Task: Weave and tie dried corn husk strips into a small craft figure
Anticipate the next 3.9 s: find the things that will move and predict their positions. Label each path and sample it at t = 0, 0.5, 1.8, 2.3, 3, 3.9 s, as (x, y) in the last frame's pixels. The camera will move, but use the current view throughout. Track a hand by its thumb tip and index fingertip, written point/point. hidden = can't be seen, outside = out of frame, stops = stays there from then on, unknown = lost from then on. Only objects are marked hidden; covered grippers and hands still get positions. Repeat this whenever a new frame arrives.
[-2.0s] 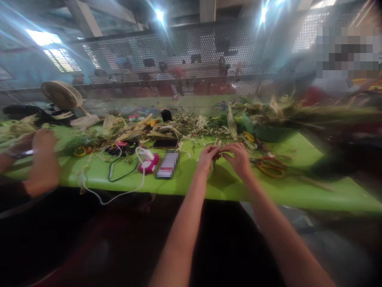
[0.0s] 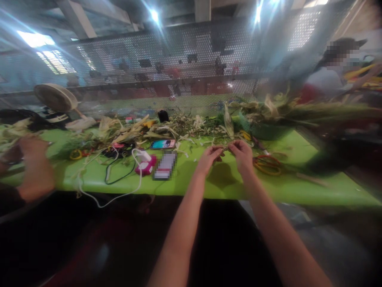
small tied corn husk figure: (224, 148) (227, 150) (225, 150) (222, 145) (220, 140) (226, 143)
left hand: (223, 150)/(223, 149) (229, 154)/(227, 152) (227, 149)/(226, 149) (226, 143)/(224, 143) (221, 138)/(217, 140) (228, 145)/(228, 146)
right hand: (228, 145)/(231, 147) (232, 143)/(234, 146) (227, 145)/(229, 147) (230, 138)/(229, 139) (223, 147)/(223, 147) (229, 144)/(229, 145)

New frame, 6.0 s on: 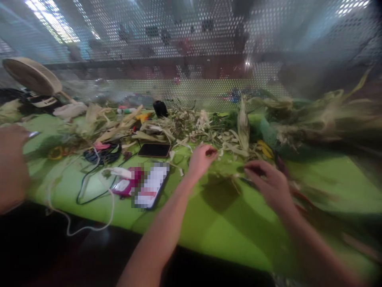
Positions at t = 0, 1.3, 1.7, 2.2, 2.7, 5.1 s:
thin pale husk scraps: hidden (238, 159) (237, 162) (193, 132) hidden hidden
left hand: (216, 154)/(216, 154) (236, 161)/(237, 161) (235, 159)/(234, 164) (191, 126)/(195, 129) (222, 150)/(222, 142) (230, 161)/(228, 154)
right hand: (247, 170)/(245, 169) (243, 169)/(239, 172) (241, 170)/(236, 171) (253, 164)/(249, 165) (254, 169)/(253, 156) (201, 143)/(197, 136)

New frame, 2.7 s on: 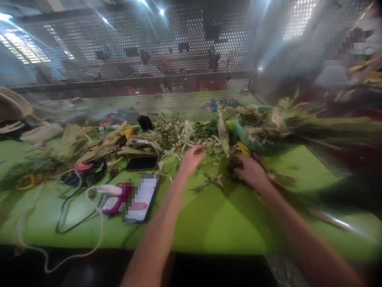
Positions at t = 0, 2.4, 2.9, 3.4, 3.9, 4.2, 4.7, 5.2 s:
bundle of dried corn husks: (223, 132) (223, 132) (223, 132) (212, 129) (200, 126) (188, 130) (197, 125) (190, 128)
left hand: (206, 155)/(205, 148) (215, 164)/(213, 157) unknown
right hand: (236, 168)/(234, 156) (187, 151)/(183, 145) (191, 154)/(190, 152) unknown

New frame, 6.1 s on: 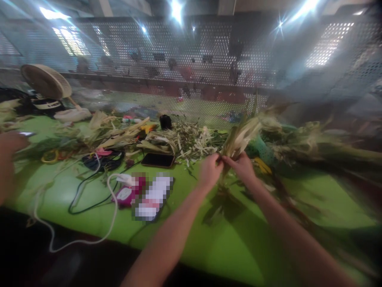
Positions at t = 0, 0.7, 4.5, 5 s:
bundle of dried corn husks: (241, 137) (253, 143) (243, 134) (248, 144)
broad corn husk leaf: hidden (221, 156) (203, 143) (220, 148)
left hand: (221, 161)/(220, 164) (216, 158)/(216, 158) (206, 138)/(208, 137) (227, 157)/(220, 153)
right hand: (222, 157)/(228, 152) (230, 155)/(231, 152) (245, 153)/(253, 140) (226, 162)/(231, 165)

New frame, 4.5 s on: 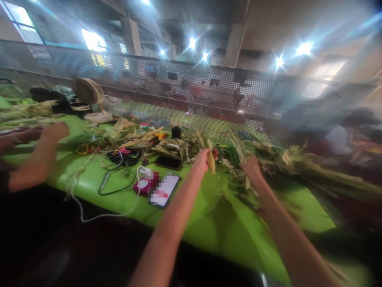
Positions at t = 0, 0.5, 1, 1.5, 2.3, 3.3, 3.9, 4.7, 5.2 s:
broad corn husk leaf: (208, 152) (220, 158) (224, 162) (226, 166) (227, 166) (223, 167) (222, 169) (211, 162) (224, 163)
left hand: (210, 148)/(212, 148) (225, 165)/(220, 162) (221, 164)/(218, 167) (223, 162)/(223, 166) (226, 165)/(225, 164) (224, 162)/(223, 159) (226, 164)/(224, 164) (209, 155)/(208, 155) (225, 164)/(225, 162)
right hand: (240, 164)/(247, 155) (224, 168)/(228, 172) (229, 167)/(230, 172) unknown

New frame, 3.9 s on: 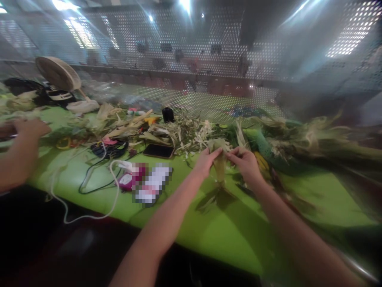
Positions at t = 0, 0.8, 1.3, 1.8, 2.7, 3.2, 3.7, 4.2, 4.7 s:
broad corn husk leaf: (219, 156) (205, 147) (222, 148) (224, 148) (227, 147) (227, 146) (201, 139) (215, 150) hidden
narrow corn husk strip: hidden hidden hidden hidden hidden hidden (236, 160) (231, 158) (235, 152)
left hand: (224, 149)/(222, 149) (203, 140)/(203, 138) (223, 149)/(224, 147) (227, 155)/(226, 151) (228, 157)/(224, 154) (230, 155)/(225, 156) (203, 135)/(201, 133) (213, 146)/(206, 138) (225, 158)/(228, 156)
right hand: (225, 153)/(230, 158) (262, 235)/(243, 218) (225, 158)/(229, 158) (227, 158)/(232, 158) (228, 159)/(230, 159) (229, 158)/(231, 160) (237, 154)/(239, 155) (233, 151)/(238, 152) (236, 147)/(242, 150)

